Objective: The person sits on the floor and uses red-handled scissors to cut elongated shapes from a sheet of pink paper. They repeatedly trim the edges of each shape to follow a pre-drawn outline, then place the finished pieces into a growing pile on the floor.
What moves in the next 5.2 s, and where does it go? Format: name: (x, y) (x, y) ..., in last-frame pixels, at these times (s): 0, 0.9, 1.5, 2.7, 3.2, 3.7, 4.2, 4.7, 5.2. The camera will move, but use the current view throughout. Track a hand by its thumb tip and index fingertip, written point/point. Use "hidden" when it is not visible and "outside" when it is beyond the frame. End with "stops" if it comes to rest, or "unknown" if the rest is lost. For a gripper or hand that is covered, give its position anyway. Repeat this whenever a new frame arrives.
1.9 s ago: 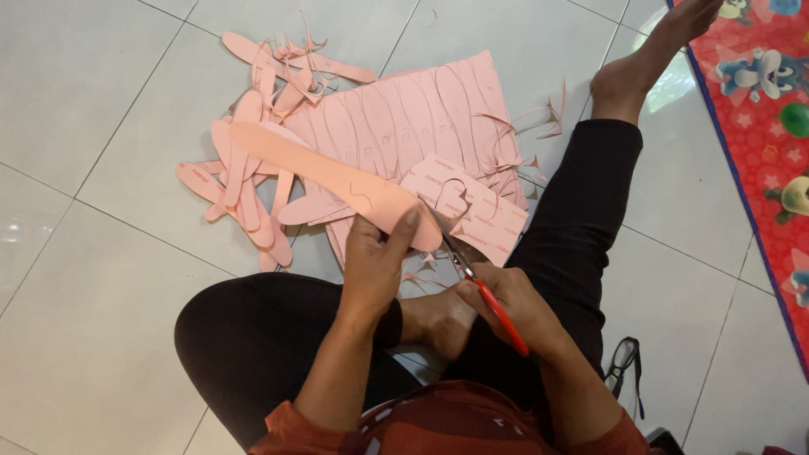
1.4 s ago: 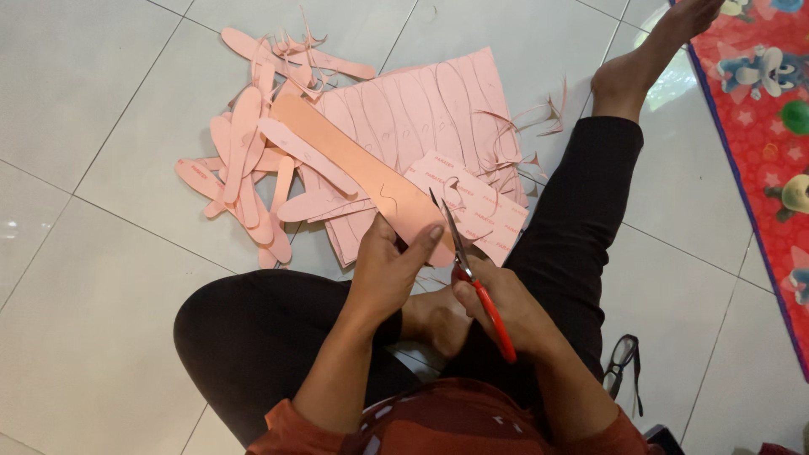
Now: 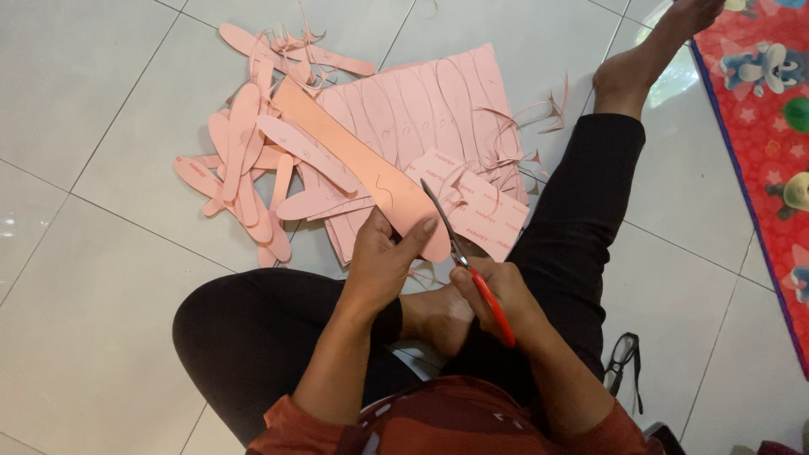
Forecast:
red-handled scissors: (465, 263) (441, 211) (437, 176) (494, 199) (527, 218) (504, 206) (447, 255) (455, 262) (459, 273)
pink paper cutout with a squiggle mark: (364, 169) (364, 176) (391, 185) hidden (299, 178) stops
pink paper sheet with outlines marked 8: (477, 205) (477, 205) (485, 182) (352, 161) (447, 231) (379, 136) (387, 105) (405, 92) (422, 110)
left hand: (432, 220)/(425, 214) (416, 223)/(411, 213) (431, 232)/(425, 224) (384, 202)/(390, 187) (432, 234)/(393, 186) (376, 197)/(359, 170) (382, 177)/(354, 147) (416, 192)/(375, 147) (424, 204)/(389, 159)
right hand: (455, 270)/(462, 293) (430, 221)/(448, 224) (429, 183)/(447, 174) (452, 217)/(471, 215) (500, 232)/(511, 214) (492, 205)/(476, 210) (436, 275)/(425, 254) (444, 289)/(434, 257) (448, 289)/(435, 278)

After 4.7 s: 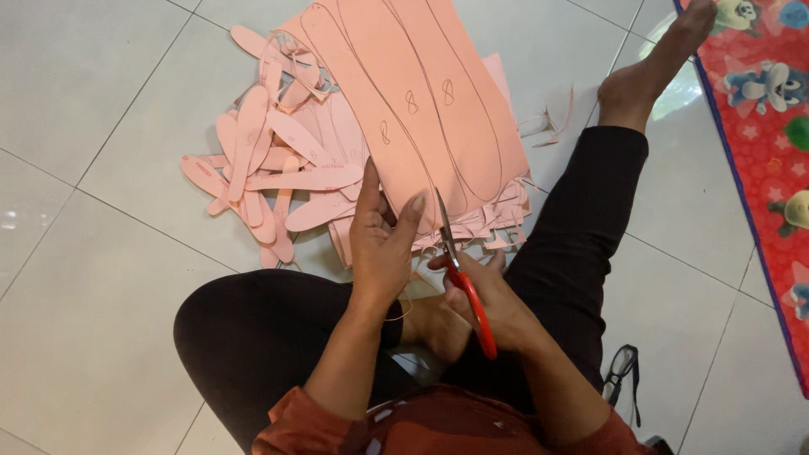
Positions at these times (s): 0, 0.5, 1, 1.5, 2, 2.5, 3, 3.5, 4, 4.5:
red-handled scissors: (456, 269) (460, 280) (462, 284) (463, 278) (471, 275) (469, 273) (474, 269) stops
pink paper sheet with outlines marked 8: (415, 99) (428, 117) (429, 117) (425, 113) (448, 118) (441, 120) (454, 130) (440, 143) (460, 146) (451, 151)
left hand: (420, 198)/(381, 152) (428, 209)/(394, 164) (431, 209)/(396, 160) (427, 209)/(392, 162) (441, 220)/(407, 168) (434, 218)/(403, 169) (439, 221)/(414, 173) (424, 214)/(394, 170) (438, 224)/(406, 178) (428, 215)/(402, 176)
right hand: (445, 296)/(435, 263) (449, 295)/(436, 284) (454, 291)/(446, 292) (453, 289)/(452, 296) (463, 287)/(456, 304) (461, 288)/(460, 305) (467, 283)/(464, 304) (465, 286)/(467, 308) stops

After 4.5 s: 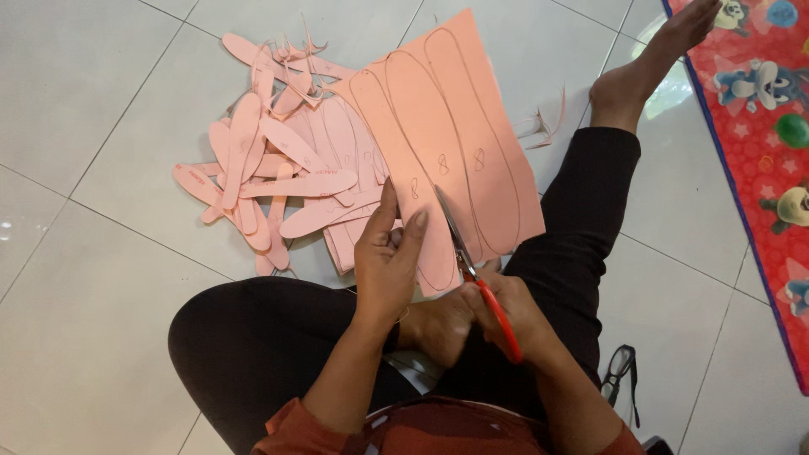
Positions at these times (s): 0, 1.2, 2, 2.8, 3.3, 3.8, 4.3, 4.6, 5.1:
pink paper sheet with outlines marked 8: (445, 154) (478, 167) (484, 187) (486, 187) (493, 206) (496, 208) (493, 211) (492, 220) (491, 219)
pink paper cutout marked 8: hidden (431, 198) (434, 225) (436, 226) (444, 260) (444, 259) (442, 259) (445, 278) (446, 275)
left hand: (423, 219)/(396, 181) (436, 231)/(421, 193) (434, 226)/(411, 183) (439, 224)/(416, 186) (431, 223)/(430, 222) (431, 225)/(430, 225) (423, 211)/(428, 220) (431, 213)/(429, 240) (435, 216)/(434, 239)
right hand: (462, 287)/(469, 310) (466, 277)/(464, 307) (462, 282)/(459, 308) (459, 280)/(460, 307) (461, 279)/(449, 291) (462, 280)/(454, 298) (459, 284)/(458, 309) (456, 281)/(456, 303) (458, 283)/(459, 310)

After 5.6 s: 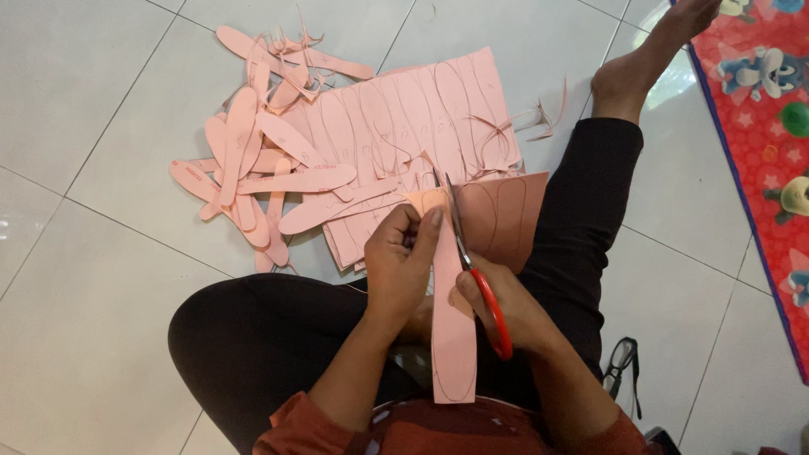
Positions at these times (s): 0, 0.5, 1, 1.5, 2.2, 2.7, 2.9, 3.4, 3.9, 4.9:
pink paper sheet with outlines marked 8: (498, 220) (495, 220) (500, 223) (512, 236) (505, 248) (501, 251) (497, 249) (493, 237) (494, 247) (437, 237)
pink paper cutout marked 8: (450, 296) (447, 296) (451, 299) (448, 318) (420, 324) (403, 323) (399, 322) (378, 270) (369, 275) (332, 224)
left hand: (438, 212)/(431, 240) (437, 215)/(432, 239) (442, 209)/(447, 223) (454, 225)/(454, 236) (450, 232)/(437, 254) (443, 232)/(449, 240) (437, 239)/(439, 248) (443, 218)/(464, 220) (441, 228)/(451, 227) (427, 216)/(412, 186)
right hand: (457, 270)/(454, 285) (459, 272)/(449, 289) (462, 275)/(462, 291) (472, 276)/(462, 283) (472, 291)/(457, 266) (474, 292)/(454, 259) (481, 287)/(468, 282) (465, 262)/(446, 286) (473, 264)/(446, 277) (460, 276)/(453, 297)

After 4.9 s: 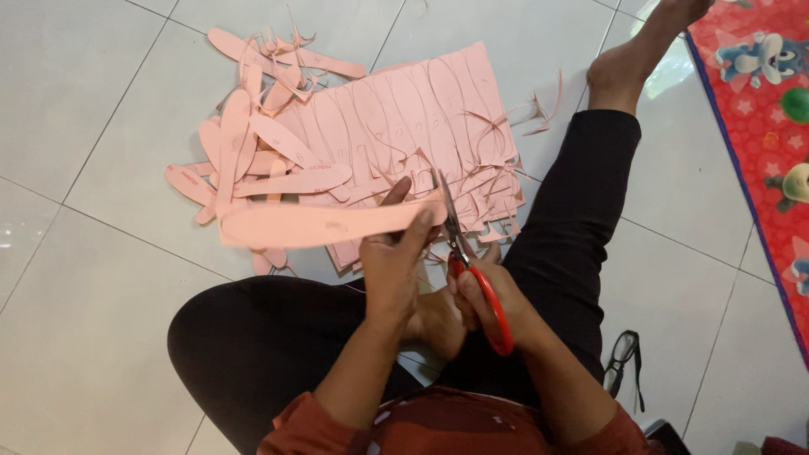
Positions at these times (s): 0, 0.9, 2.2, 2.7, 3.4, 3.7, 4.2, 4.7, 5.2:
pink paper cutout marked 8: (331, 224) (332, 193) (355, 130) (369, 134) (371, 131) (357, 134) (375, 132) (369, 132) (363, 136)
left hand: (426, 213)/(410, 184) (433, 218)/(416, 180) (421, 214)/(398, 175) (426, 217)/(393, 173) (424, 215)/(391, 167) (422, 212)/(387, 167) (427, 217)/(399, 172) (422, 216)/(388, 171) (398, 202)/(378, 166)
right hand: (461, 273)/(454, 294) (468, 279)/(454, 289) (459, 290)/(441, 279) (467, 291)/(440, 284) (468, 295)/(438, 278) (476, 279)/(434, 290) (457, 290)/(461, 295) (455, 285)/(464, 296) (455, 283)/(467, 303)

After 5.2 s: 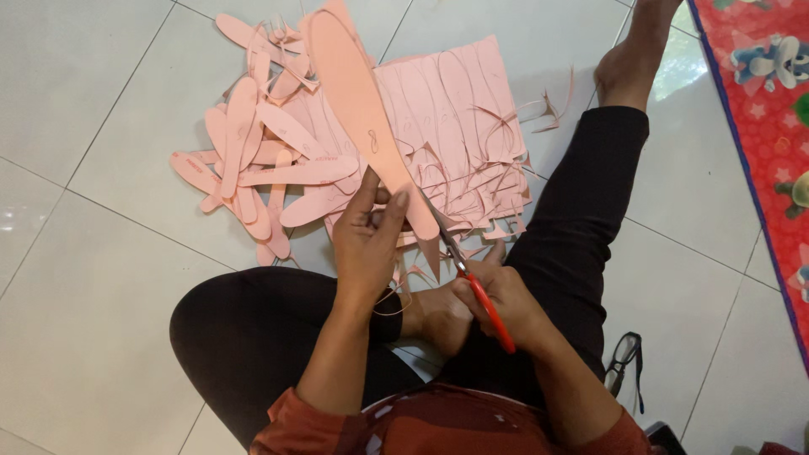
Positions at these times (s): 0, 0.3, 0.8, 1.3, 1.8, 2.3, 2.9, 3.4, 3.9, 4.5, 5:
red-handled scissors: (464, 269) (467, 263) (469, 262) (486, 252) (470, 250) (471, 261) (470, 261) (471, 258) (475, 261) (476, 257) (483, 256)
pink paper cutout marked 8: (369, 129) (414, 145) (411, 143) (428, 168) (424, 231) (443, 244) (441, 240) (447, 270) (447, 272) (438, 284) (442, 288)
left hand: (402, 196)/(383, 160) (435, 218)/(424, 178) (439, 215)/(441, 193) (452, 220)/(452, 195) (417, 210)/(418, 185) (439, 222)/(448, 204) (435, 218)/(440, 198) (441, 223)/(434, 190) (443, 223)/(436, 189) (444, 232)/(440, 196) (451, 241)/(449, 207)
right hand: (456, 280)/(468, 300) (458, 282)/(455, 280) (458, 273)/(461, 286) (459, 272)/(462, 281) (461, 273)/(447, 271) (448, 292)/(442, 260) (453, 282)/(455, 272) (458, 270)/(450, 239) (468, 274)/(456, 266) (466, 271)/(457, 259) (471, 271)/(461, 275)

